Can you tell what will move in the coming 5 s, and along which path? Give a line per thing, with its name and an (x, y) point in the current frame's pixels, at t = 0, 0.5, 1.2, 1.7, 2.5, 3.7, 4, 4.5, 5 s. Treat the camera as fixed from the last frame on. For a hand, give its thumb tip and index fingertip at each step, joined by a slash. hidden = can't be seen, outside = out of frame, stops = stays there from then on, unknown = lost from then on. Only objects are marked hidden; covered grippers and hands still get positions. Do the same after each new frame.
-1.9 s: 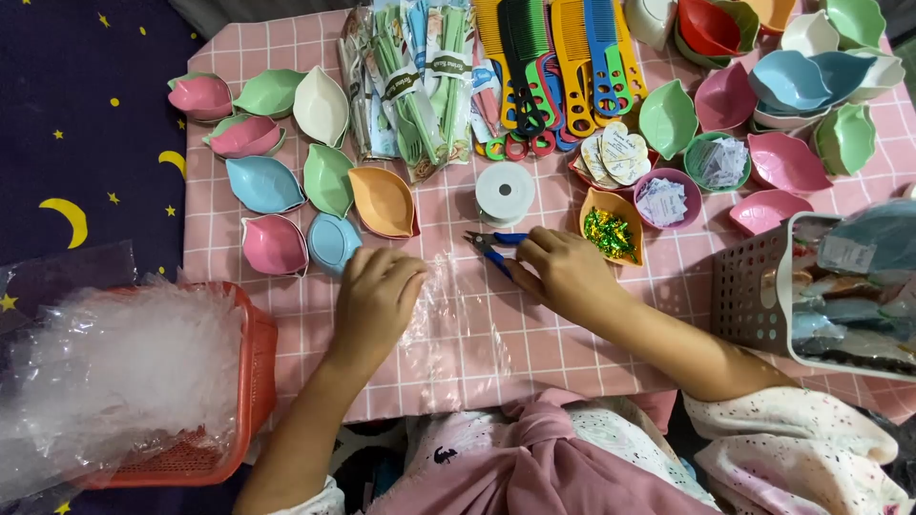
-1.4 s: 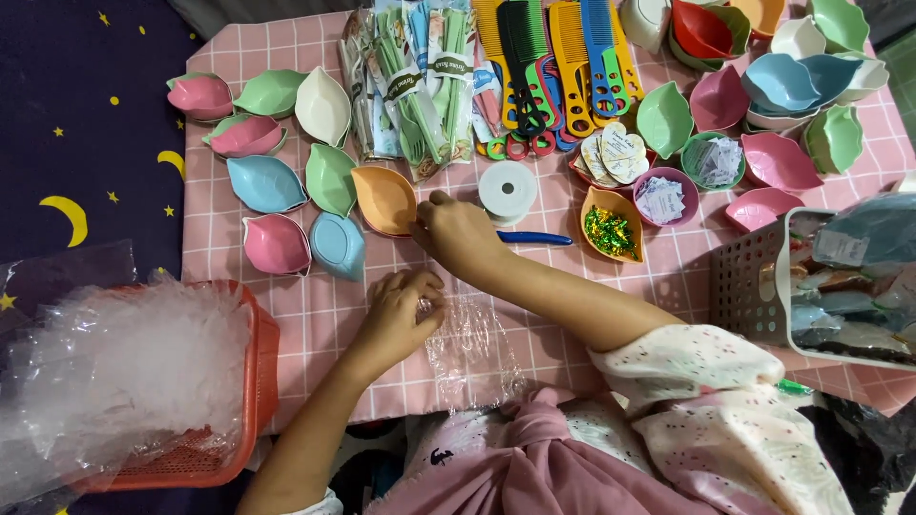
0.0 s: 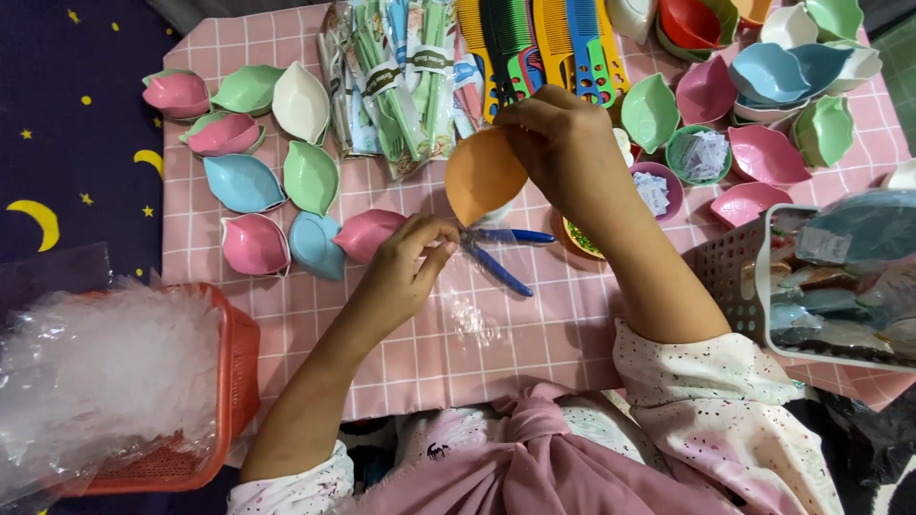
orange leaf-shaped dish: (484, 175) (494, 206) (492, 218) (493, 209) (471, 235) (470, 252) stops
clear plastic bag: (484, 298) (458, 326) (461, 334) (496, 306) (457, 288) (459, 287) (458, 278) stops
heart-shaped paper tag: hidden hidden hidden hidden hidden hidden hidden (596, 140) (616, 127)
left hand: (450, 244)/(457, 243) (481, 222)/(455, 176) (415, 305)/(418, 288) (456, 263)/(463, 257) (438, 216)/(470, 220) (446, 216)/(493, 228) (429, 220)/(481, 220) (432, 219)/(486, 220) (434, 217)/(489, 221)
right hand: (511, 125)/(497, 123) (513, 163)/(504, 158) (516, 180)/(497, 177) (515, 166)/(497, 165) (478, 189)/(473, 189) (483, 209)/(483, 207) (569, 119)/(573, 117) (592, 152)/(621, 128) (655, 119)/(640, 119)

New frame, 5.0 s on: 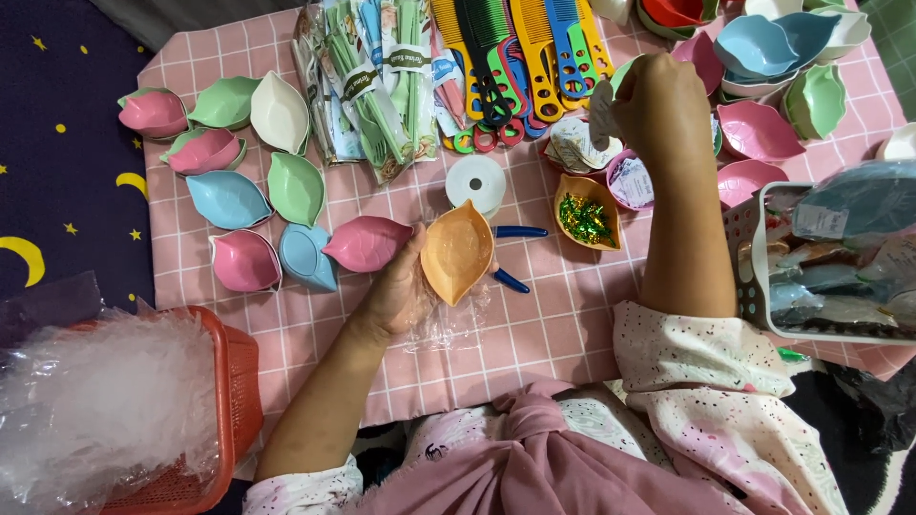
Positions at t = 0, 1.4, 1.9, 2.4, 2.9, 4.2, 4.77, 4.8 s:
orange leaf-shaped dish: (458, 252) (457, 256) (451, 252) (450, 245) (454, 277) stops
heart-shaped paper tag: (601, 114) (463, 232) (452, 235) (452, 245) (454, 274) stops
left hand: (420, 224)/(477, 222) (442, 220)/(454, 208) (416, 213)/(462, 208) (429, 222)/(462, 211) (425, 234)/(449, 233) (420, 229)/(451, 222) (428, 236)/(451, 227) (429, 236)/(451, 228)
right hand: (640, 103)/(625, 105) (474, 214)/(467, 215) (448, 220)/(452, 220) (460, 211)/(446, 182) (453, 235)/(459, 232) (458, 238)/(457, 232) stops

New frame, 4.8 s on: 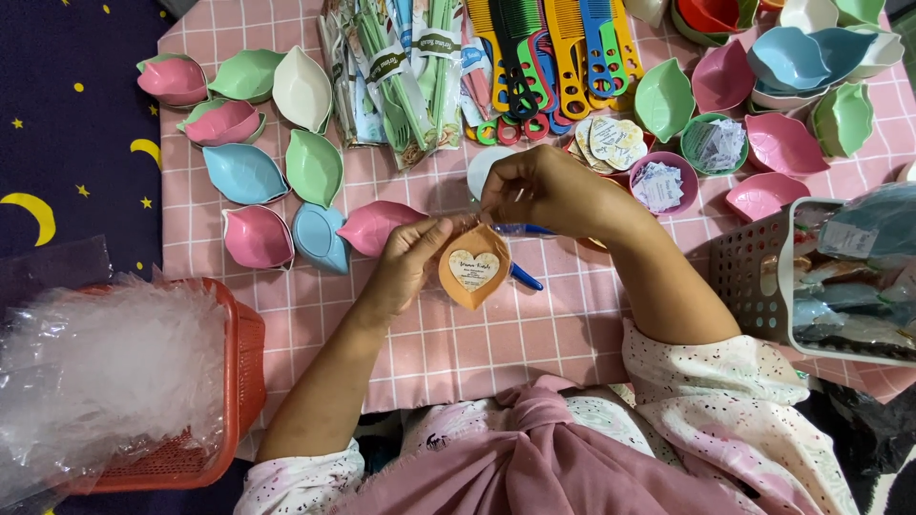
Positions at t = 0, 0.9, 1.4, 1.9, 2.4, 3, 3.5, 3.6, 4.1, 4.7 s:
orange leaf-shaped dish: (474, 266) (481, 289) (481, 287) (480, 296) (474, 284) (473, 289) (480, 291) (480, 291) (480, 294) (482, 301)
clear plastic bag: (474, 260) (479, 281) (478, 280) (478, 286) (475, 278) (473, 281) (480, 284) (480, 284) (480, 287) (482, 293)
heart-shaped paper tag: (474, 269) (478, 289) (479, 286) (478, 296) (471, 285) (473, 289) (480, 291) (480, 291) (479, 294) (480, 301)
left hand: (452, 224)/(474, 217) (469, 244)/(478, 242) (472, 245)/(477, 238) (471, 252)/(482, 244) (482, 258)/(481, 252) (470, 257)/(479, 246) (477, 257)/(485, 247) (475, 257)/(482, 245) (473, 255)/(483, 247) (481, 262)/(488, 257)
right hand: (486, 221)/(487, 217) (481, 227)/(469, 239) (487, 241)/(472, 240) (487, 245)/(485, 240) (486, 229)/(483, 237) (490, 223)/(472, 235) (494, 236)/(483, 245) (491, 241)/(480, 243) (494, 247)/(463, 241) (495, 256)/(478, 257)

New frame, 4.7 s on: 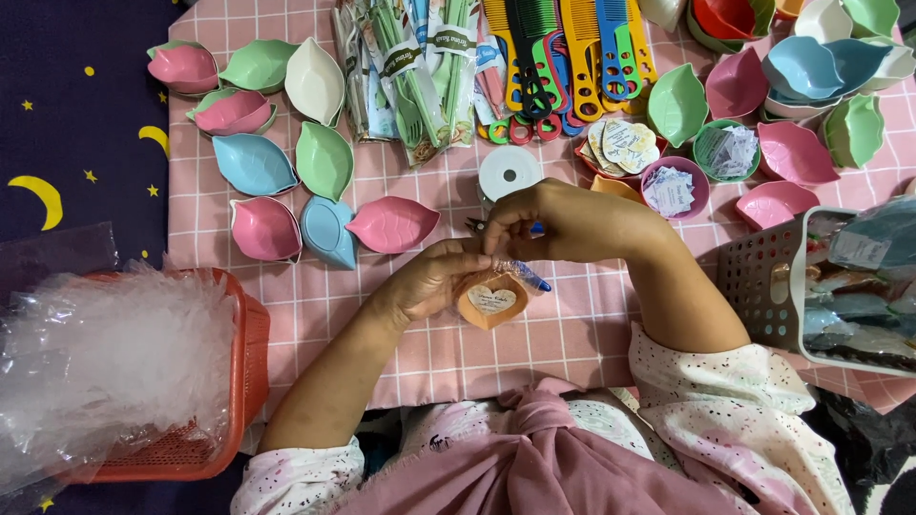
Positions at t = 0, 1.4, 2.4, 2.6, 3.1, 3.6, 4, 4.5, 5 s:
orange leaf-shaped dish: (492, 300) (482, 292) (484, 304) (482, 305) (476, 295) (479, 310) (477, 303) (478, 296) (456, 262)
clear plastic bag: (492, 292) (485, 285) (484, 298) (482, 300) (478, 288) (479, 303) (477, 297) (478, 291) (456, 256)
heart-shaped paper tag: (491, 300) (479, 296) (482, 310) (480, 311) (475, 298) (479, 314) (477, 309) (476, 302) (453, 267)
left hand: (491, 261)/(498, 256) (485, 248)/(490, 252) (492, 260)/(504, 253) (491, 258)/(503, 251) (484, 256)/(490, 248) (492, 266)/(497, 268) (486, 239)/(504, 251) (484, 236)/(496, 246) (460, 210)/(472, 221)
right hand: (509, 255)/(491, 256) (494, 239)/(476, 230) (501, 244)/(494, 243) (501, 242)/(487, 244) (502, 243)/(479, 220) (497, 260)/(476, 250) (504, 238)/(503, 237) (494, 229)/(494, 226) (528, 299)/(544, 235)

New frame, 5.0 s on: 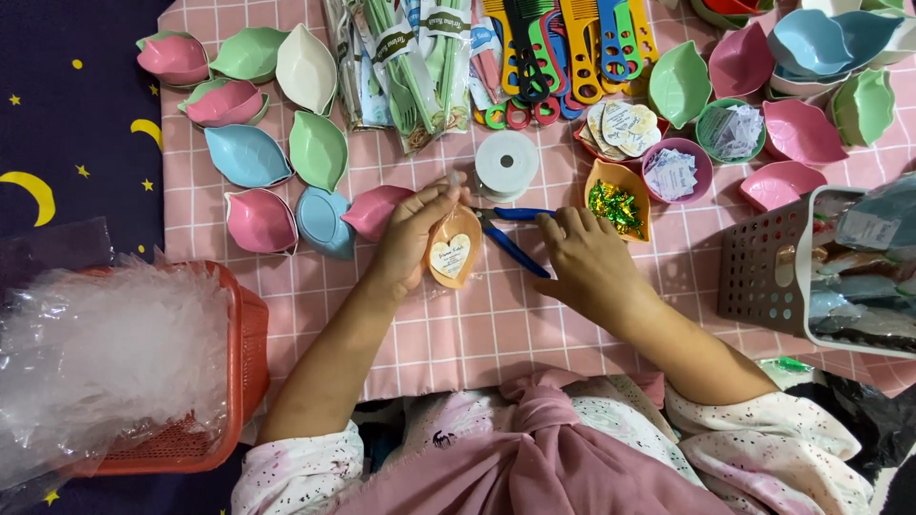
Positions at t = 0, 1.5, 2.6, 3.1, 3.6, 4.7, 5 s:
orange leaf-shaped dish: (454, 249) (438, 275) (430, 277) (426, 269) (419, 265) (429, 278) (430, 277)
clear plastic bag: (454, 243) (438, 269) (430, 271) (428, 265) (421, 261) (429, 273) (430, 272)
heart-shaped paper tag: (451, 255) (434, 283) (426, 285) (421, 277) (415, 272) (428, 283) (429, 279)
blue-handled cutting pliers: (508, 229) (510, 228) (492, 210) (499, 207) (497, 216) (486, 215) (484, 213)
left hand: (457, 196)/(469, 207) (443, 215)/(455, 224) (435, 217)/(445, 225) (450, 211)/(456, 217) (438, 204)/(445, 212) (448, 219)/(459, 232) (452, 217)/(463, 229)
right hand: (529, 286)/(544, 221) (529, 250)/(517, 263) (512, 233)/(521, 240) (509, 231)/(517, 233) (512, 241)/(515, 231) (491, 239)/(516, 208) (491, 248)/(514, 196)

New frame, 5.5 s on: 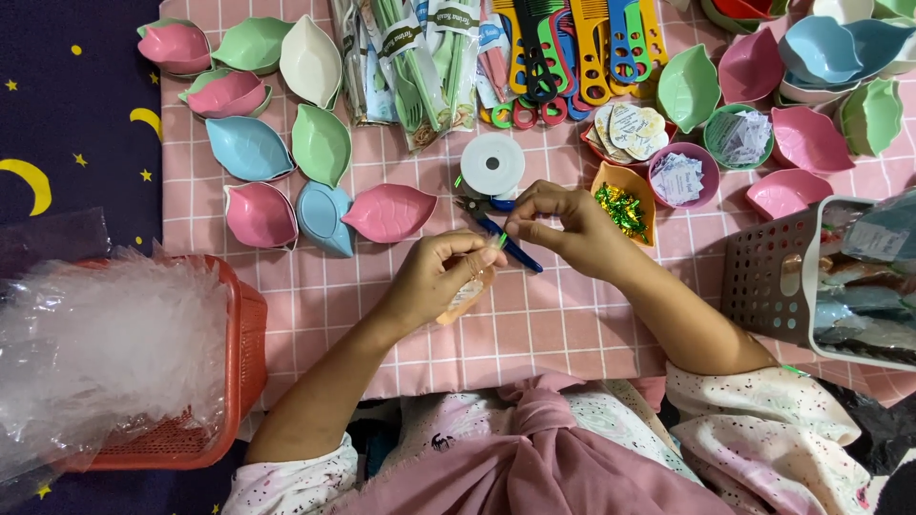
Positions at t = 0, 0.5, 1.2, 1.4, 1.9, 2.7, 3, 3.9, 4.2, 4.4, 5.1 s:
orange leaf-shaped dish: (464, 296) (515, 265) (530, 259) (525, 262) (519, 273) (519, 260) (517, 259) (517, 266) (516, 262) (506, 249) (517, 269)
clear plastic bag: (467, 292) (514, 259) (530, 256) (525, 259) (519, 266) (519, 255) (517, 253) (517, 264) (517, 256) (506, 242) (517, 264)
heart-shaped paper tag: (464, 292) (516, 271) (534, 263) (528, 267) (520, 280) (525, 263) (521, 262) (516, 266) (519, 263) (510, 254) (518, 273)
green metallic twist tie: (502, 239) (516, 235) (521, 220) (520, 224) (520, 234) (519, 228) (518, 225) hidden hidden hidden hidden
left hand: (498, 252)/(506, 264) (508, 217)/(525, 219) (513, 216)/(519, 207) (512, 219)/(515, 217) (517, 231)/(511, 207) (513, 221)/(506, 208) (513, 217)/(512, 213) (527, 235)/(527, 220) (523, 230)/(523, 218) (496, 208)/(495, 200) (523, 225)/(521, 216)
right hand: (509, 233)/(508, 234) (532, 226)/(533, 227) (527, 218)/(528, 219) (529, 217)/(526, 224) (521, 225)/(517, 224) (524, 230)/(519, 224) (522, 228)/(518, 222) (525, 217)/(529, 220) (528, 212)/(530, 212) (530, 214)/(524, 202) (530, 210)/(530, 217)

